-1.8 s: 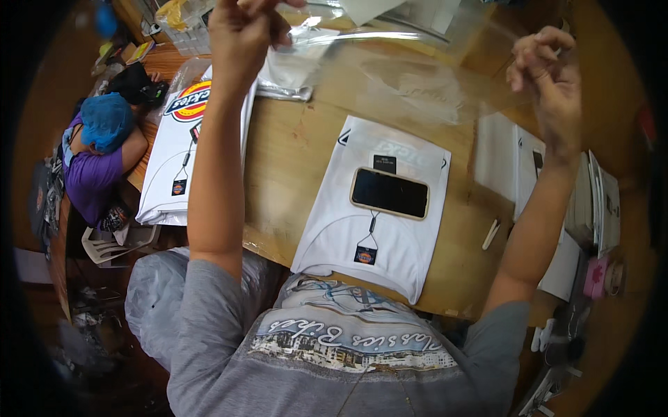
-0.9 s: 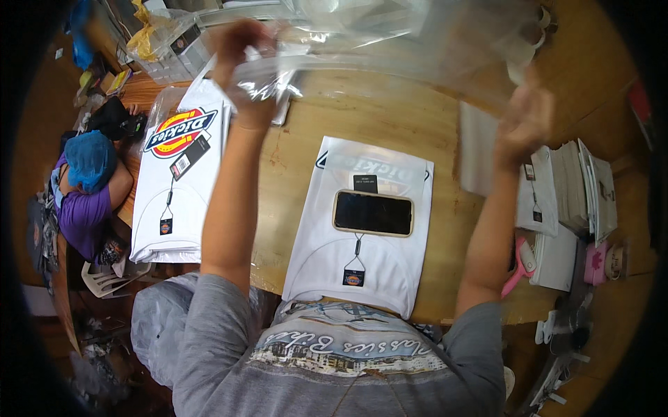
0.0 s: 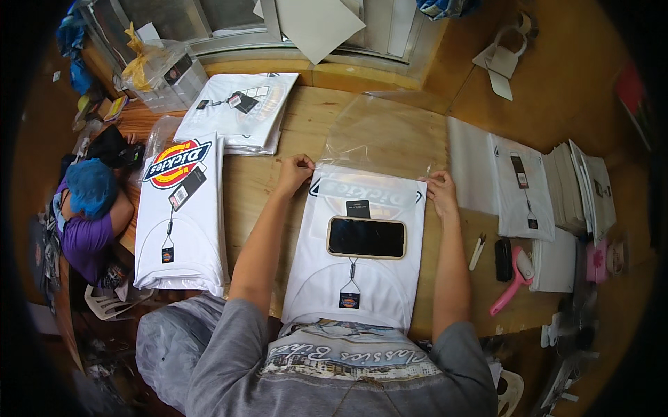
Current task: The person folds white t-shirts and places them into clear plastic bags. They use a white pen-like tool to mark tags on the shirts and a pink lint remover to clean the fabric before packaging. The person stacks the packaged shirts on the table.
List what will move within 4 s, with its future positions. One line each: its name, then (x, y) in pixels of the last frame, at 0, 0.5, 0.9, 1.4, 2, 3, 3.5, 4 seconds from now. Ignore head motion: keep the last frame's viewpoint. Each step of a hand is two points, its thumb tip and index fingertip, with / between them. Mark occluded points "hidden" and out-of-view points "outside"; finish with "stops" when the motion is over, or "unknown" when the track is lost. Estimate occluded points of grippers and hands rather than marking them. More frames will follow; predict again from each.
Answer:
clear plastic bag: (384, 138) (368, 175) (366, 182) (363, 188) (363, 258) (362, 272) (432, 147) (370, 197)
folded white t-shirt: (358, 248) (358, 248) (358, 248) (358, 248) (358, 248) (361, 275) (419, 156) (370, 194)
black smartphone in a beige case: (367, 238) (368, 240) (378, 242) (472, 256) stops
left hand: (312, 169)/(313, 167) (299, 225)/(304, 218) (303, 210)/(301, 211) (305, 211)/(303, 212) (285, 312)/(283, 315) (406, 212)/(403, 190) (365, 38)/(370, 41) (293, 262)/(294, 249)
right hand: (426, 180)/(431, 178) (389, 254)/(394, 224) (382, 262)/(381, 224) (436, 237)/(444, 221) (406, 343)/(408, 340) (419, 292)/(428, 276) (542, 142)/(539, 130) (412, 268)/(408, 264)

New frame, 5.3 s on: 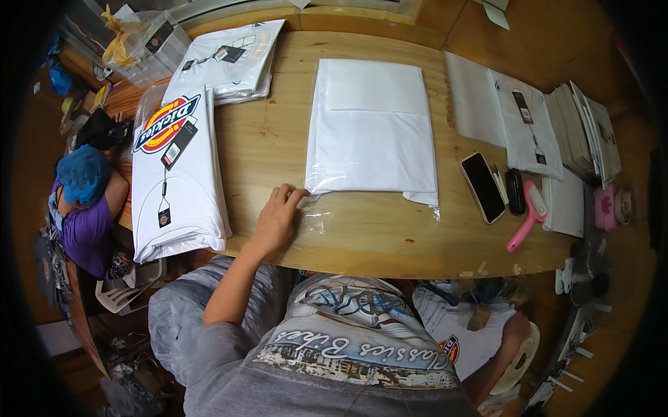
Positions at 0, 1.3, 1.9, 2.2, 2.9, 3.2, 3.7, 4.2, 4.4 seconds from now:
clear plastic bag: (373, 133) (368, 129) (364, 128) (364, 125) (381, 123) (379, 187) (375, 204) (375, 190) (377, 190)
folded white t-shirt: (373, 130) (368, 127) (364, 125) (364, 123) (385, 124) (381, 189) (377, 202) (377, 190) (379, 190)
left hand: (292, 211)/(304, 190) (303, 163)/(302, 172) (297, 164)/(290, 158) (316, 188)/(312, 162) (275, 120)/(266, 124) (307, 107)/(293, 109) (385, 170)/(378, 144) (326, 192)/(307, 170) (329, 195)/(319, 187)
right hand: (513, 318)/(512, 319) (444, 169)/(441, 174) (440, 166)/(442, 161) (405, 185)/(415, 159) (478, 147)/(503, 133) (460, 126)/(475, 110) (387, 149)/(404, 130) (514, 149)/(530, 151) (529, 167)/(547, 173)

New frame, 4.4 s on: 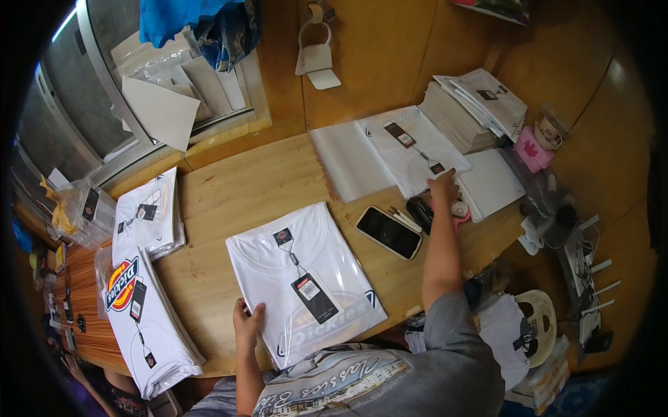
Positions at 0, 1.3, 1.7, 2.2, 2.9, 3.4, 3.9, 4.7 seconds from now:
clear plastic bag: (305, 281) (411, 142) stops
folded white t-shirt: (305, 281) (411, 142) stops
folded white t-shirt with Dickies logo: (146, 318) (146, 318) (146, 318) (146, 318) (158, 321) (152, 328) (147, 328) (217, 269)
crinkled clear plastic wrapper: hidden (331, 158) (440, 131) (460, 137) stops
left hand: (264, 304)/(255, 301) (392, 149)/(374, 121) (268, 280)/(249, 257) (154, 372)/(140, 365) (147, 371)/(143, 377) (149, 372)/(138, 374) (147, 373)/(129, 369) (206, 355)/(185, 355)
right hand: (432, 182)/(453, 173) (373, 186)/(374, 177) (428, 145)/(442, 128) (367, 177)/(362, 153) (146, 242)/(149, 234) (148, 270)/(150, 274) (176, 337)/(177, 332) (294, 311)/(283, 294)

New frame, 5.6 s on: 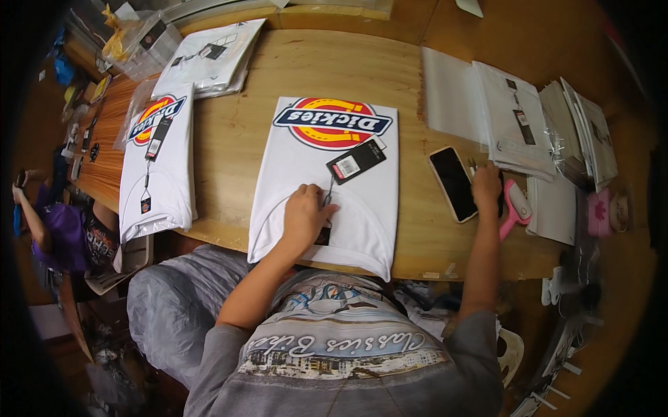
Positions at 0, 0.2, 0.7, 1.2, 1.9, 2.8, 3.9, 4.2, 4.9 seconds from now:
white pen-like thread snips: (473, 170) (479, 167) (392, 207) (354, 218) (349, 224) (348, 225) (353, 194) stops
left hand: (331, 206)/(320, 197) (335, 208)/(325, 202) (333, 206)/(332, 202) (336, 199)/(333, 202) (335, 200)/(330, 202) (333, 199)/(327, 201) (333, 211)/(330, 210) stops
right hand: (480, 174)/(480, 172) (484, 167)/(488, 165) (381, 210)/(389, 201) (341, 221)/(348, 213) (334, 222)/(342, 215) (332, 218)/(337, 211) (338, 197)/(343, 193) stops

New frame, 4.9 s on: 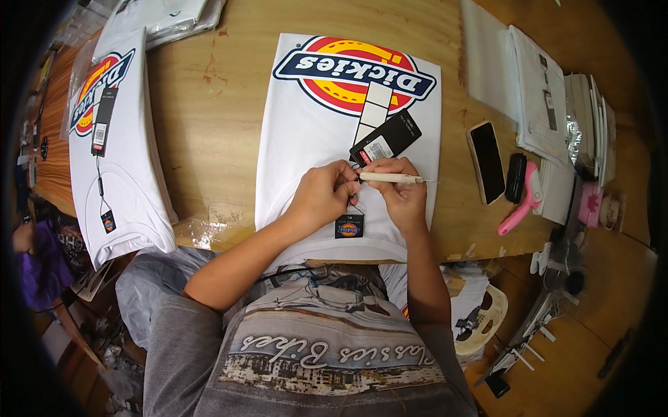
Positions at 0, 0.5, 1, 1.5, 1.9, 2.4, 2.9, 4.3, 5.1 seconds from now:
white pen-like thread snips: (394, 178) (448, 157) (465, 188) stops
translucent white tissue sheet: hidden hidden hidden (558, 189) (558, 190) (558, 190) (559, 192) (344, 58) (365, 56)
left hand: (354, 185)/(351, 187) (357, 184)/(353, 183) (361, 162)/(342, 141) (353, 153)/(341, 103) (353, 153)/(339, 102) (354, 150)/(341, 103) (356, 151)/(342, 103) (336, 109)/(330, 84) (324, 103)/(329, 71)
right hand: (370, 178)/(373, 171) (419, 170)/(430, 151) (508, 194)/(512, 185) (535, 186)/(538, 188) (537, 188)/(538, 188) (536, 188)/(538, 189) (537, 192)/(539, 190) (386, 157)/(371, 139) (399, 158)/(389, 135)

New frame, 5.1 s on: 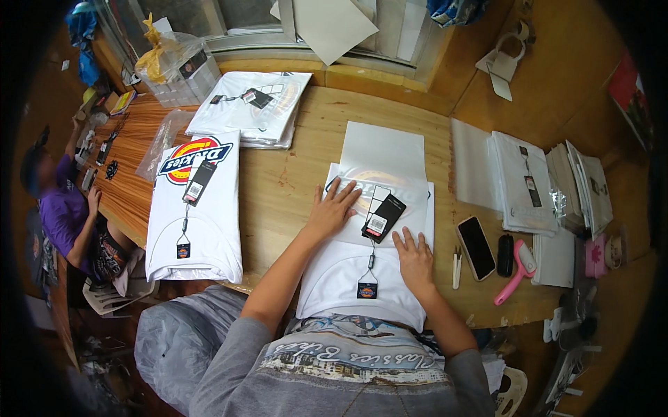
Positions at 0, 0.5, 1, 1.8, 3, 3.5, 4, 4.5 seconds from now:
black smartphone in a beige case: (476, 248) (474, 242) (406, 221) (383, 240) stops
translucent white tissue sheet: (382, 179) (380, 181) (380, 179) (380, 174) (385, 193) (376, 207) (376, 204) (377, 195)
left hand: (355, 212)/(359, 189) (350, 232)/(357, 189) (348, 219)/(357, 189) (357, 183)/(351, 170) (333, 224)/(338, 213) (316, 236)/(308, 230) (318, 233)/(321, 220) (290, 240)/(279, 216)
right hand: (406, 251)/(398, 234) (468, 262)/(487, 230) (414, 246)/(415, 204) (404, 185)/(406, 179) (438, 223)/(420, 215) (424, 250)/(432, 241) (420, 246)/(415, 232) (497, 219)/(505, 206)

